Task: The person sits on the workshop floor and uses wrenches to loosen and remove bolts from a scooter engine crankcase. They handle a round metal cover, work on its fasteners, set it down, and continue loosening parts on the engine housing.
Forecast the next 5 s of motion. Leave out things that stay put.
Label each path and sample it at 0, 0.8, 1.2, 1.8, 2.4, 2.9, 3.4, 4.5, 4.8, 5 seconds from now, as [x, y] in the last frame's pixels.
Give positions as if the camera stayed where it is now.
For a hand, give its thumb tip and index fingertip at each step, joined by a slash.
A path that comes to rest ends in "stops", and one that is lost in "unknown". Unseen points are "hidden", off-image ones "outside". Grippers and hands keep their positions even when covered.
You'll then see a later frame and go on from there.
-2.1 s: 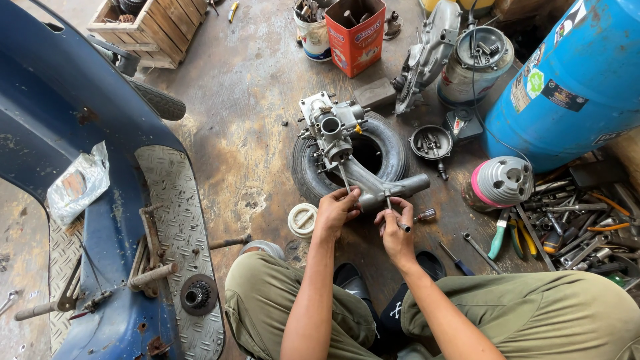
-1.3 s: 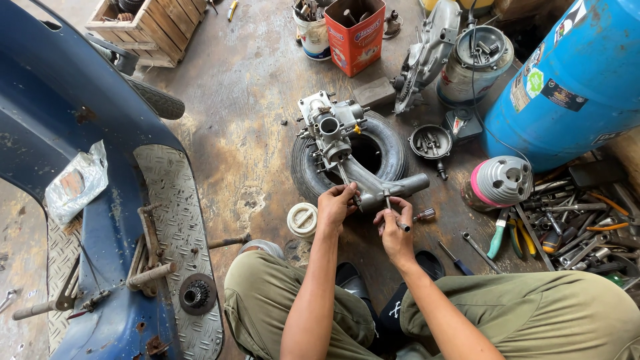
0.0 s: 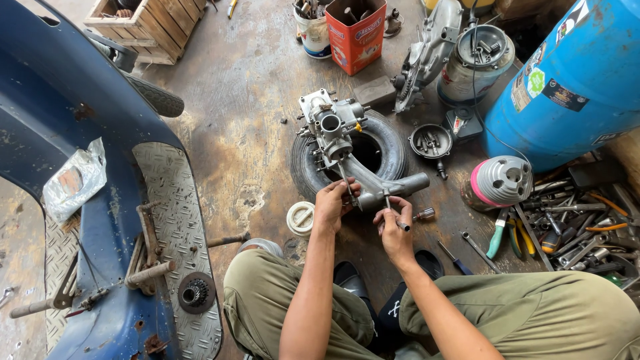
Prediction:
round metal cover with lever arm: [430, 141] [430, 141] [430, 141] [430, 141] [430, 141] [430, 141] [434, 142] [437, 178] [400, 218] [400, 221]
T-handle socket wrench: [392, 212] [392, 211] [402, 211] [461, 214] [465, 231] stops
T-handle socket wrench: [345, 178] [347, 178] [365, 180] [347, 177] stops
left hand: [345, 183]/[351, 179] [353, 183]/[352, 181] [375, 191]/[375, 186] [412, 181]/[411, 174] [429, 198]/[432, 194] [422, 180]/[426, 176] [415, 173]/[423, 169] [395, 158]/[415, 157] [355, 193]/[377, 202] [354, 201]/[374, 201]
right hand: [389, 211]/[391, 199] [389, 210]/[391, 199] [397, 202]/[387, 197] [447, 210]/[450, 208] [453, 237]/[459, 231] [451, 200]/[455, 195] [447, 178]/[446, 179] [492, 237]/[491, 232] [477, 253]/[470, 245] [480, 254]/[466, 247]

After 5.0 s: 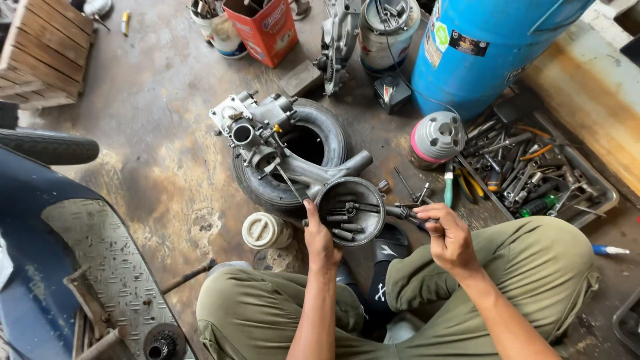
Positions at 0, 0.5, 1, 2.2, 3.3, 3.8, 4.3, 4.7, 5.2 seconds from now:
round metal cover with lever arm: [351, 211] [354, 209] [359, 212] stops
left hand: [303, 204]/[323, 196] [311, 206]/[326, 195] [316, 206]/[331, 198] [319, 199]/[336, 192] [318, 205]/[335, 200] [313, 204]/[330, 200] [316, 204]/[333, 199] [322, 201]/[339, 197] [316, 200]/[333, 198]
right hand: [426, 223]/[414, 218] [435, 213]/[423, 199] [461, 200]/[425, 210] [444, 206]/[425, 225] [449, 203]/[425, 221] [438, 218]/[420, 211] [457, 210]/[424, 211] [457, 203]/[430, 226] [438, 206]/[425, 220]

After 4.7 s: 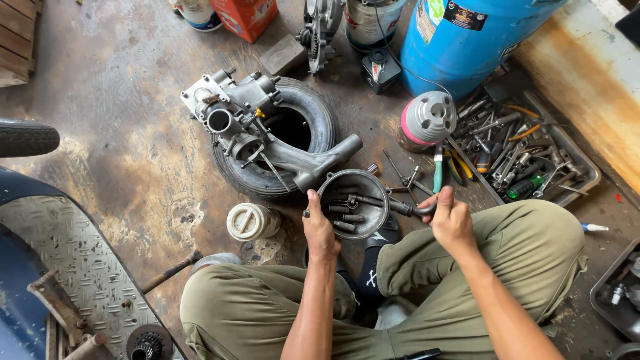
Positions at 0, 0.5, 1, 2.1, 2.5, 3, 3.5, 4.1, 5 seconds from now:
right hand: [449, 188]/[420, 211] [430, 192]/[416, 206] [428, 208]/[410, 201] [437, 195]/[414, 200] [430, 201]/[411, 200] [432, 204]/[413, 200] [433, 206]/[419, 187] [439, 205]/[422, 182] [438, 211]/[415, 201]

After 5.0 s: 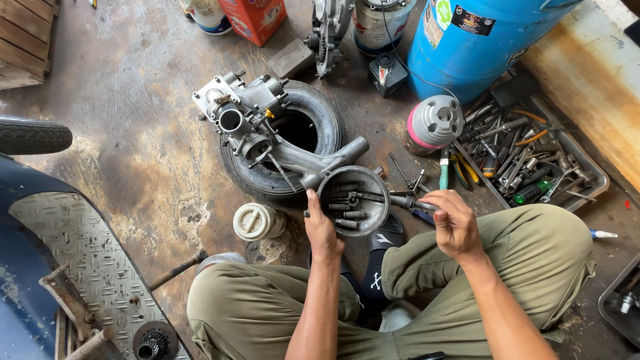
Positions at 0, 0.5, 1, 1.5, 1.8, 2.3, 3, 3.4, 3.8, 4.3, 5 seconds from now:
right hand: [441, 213]/[418, 203] [450, 196]/[424, 209] [428, 215]/[416, 194] [431, 208]/[414, 199] [438, 202]/[420, 194] [433, 197]/[421, 205] [432, 210]/[416, 193] [441, 197]/[421, 203] [433, 208]/[418, 195] [437, 213]/[423, 186] [434, 212]/[418, 196]

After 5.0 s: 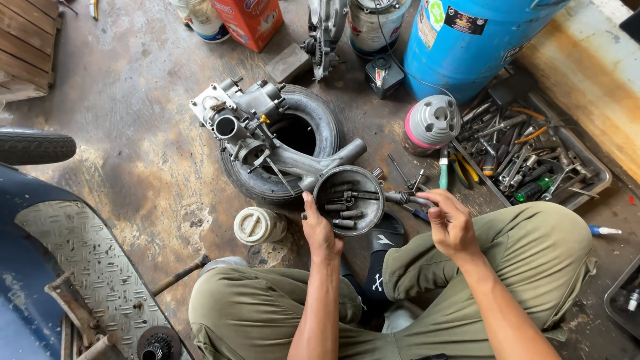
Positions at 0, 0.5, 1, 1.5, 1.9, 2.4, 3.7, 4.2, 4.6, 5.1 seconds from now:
round metal cover with lever arm: [348, 200] [342, 200] [352, 203] [344, 201] [350, 202] [355, 204] stops
right hand: [431, 211]/[416, 195] [429, 216]/[419, 183] [443, 193]/[420, 207] [432, 206]/[413, 195] [439, 201]/[415, 202] [445, 192]/[421, 207] [445, 193]/[420, 208] [448, 192]/[423, 208] stops

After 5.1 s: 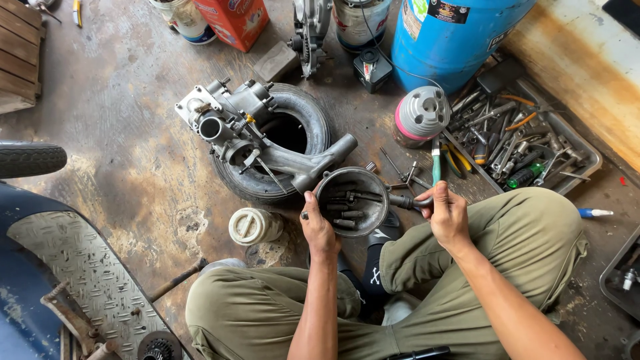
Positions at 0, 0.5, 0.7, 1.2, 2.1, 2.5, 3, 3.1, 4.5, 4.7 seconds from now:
round metal cover with lever arm: [352, 201] [344, 197] [341, 198] [340, 201] [349, 195] [332, 207] [314, 204] [311, 199] [336, 193] [338, 192]
small dark bolt: hidden hidden hidden hidden [430, 188] [396, 158] [371, 137] [342, 133] hidden hidden
left hand: [305, 192]/[321, 178] [297, 194]/[314, 182] [294, 195]/[311, 183] [292, 197]/[310, 184] [318, 196]/[320, 177] [309, 212]/[300, 193] [292, 215]/[284, 201] [290, 212]/[283, 198] [317, 199]/[307, 174] [322, 201]/[307, 166]
right hand: [442, 182]/[417, 200] [431, 195]/[411, 193] [425, 200]/[408, 192] [425, 213]/[411, 193] [430, 191]/[414, 202] [429, 195]/[406, 192] [375, 140]/[371, 136] [365, 141]/[359, 128] [338, 180]/[318, 170] [333, 196]/[319, 192]

